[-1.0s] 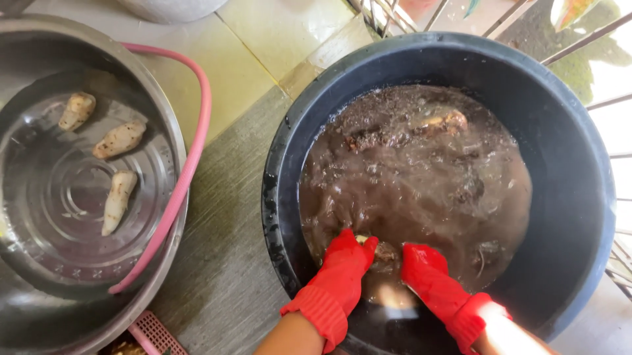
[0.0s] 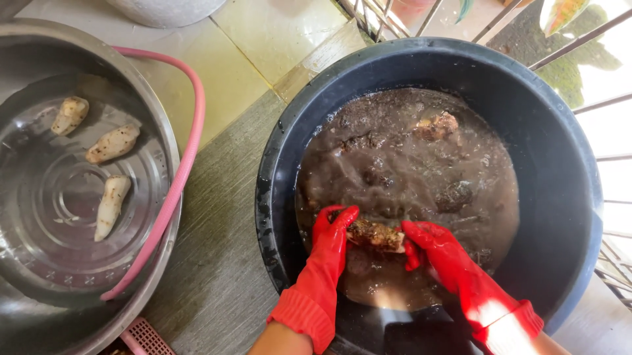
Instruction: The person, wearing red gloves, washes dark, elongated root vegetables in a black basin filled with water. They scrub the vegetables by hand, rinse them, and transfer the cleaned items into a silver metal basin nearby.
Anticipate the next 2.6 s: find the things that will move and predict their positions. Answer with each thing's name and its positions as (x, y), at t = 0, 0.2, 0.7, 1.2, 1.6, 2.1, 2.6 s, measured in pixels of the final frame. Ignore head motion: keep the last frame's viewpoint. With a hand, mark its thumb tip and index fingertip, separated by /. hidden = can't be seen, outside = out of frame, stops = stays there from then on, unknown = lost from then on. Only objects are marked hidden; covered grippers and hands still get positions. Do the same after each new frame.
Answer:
dark muddy root vegetable: (376, 236) (377, 234) (372, 245) (383, 244) (380, 260) (382, 229) (379, 252)
left hand: (355, 208)/(343, 208) (354, 208)/(359, 209) (353, 228)/(337, 229) (398, 242)/(389, 218) (374, 226)/(375, 231) (362, 235)/(361, 230) (379, 242)/(360, 233)
right hand: (401, 231)/(398, 240) (407, 230)/(390, 225) (393, 260)/(401, 260) (375, 273)/(379, 254) (387, 297)/(389, 290) (379, 269)/(386, 249) (384, 263)/(391, 238)

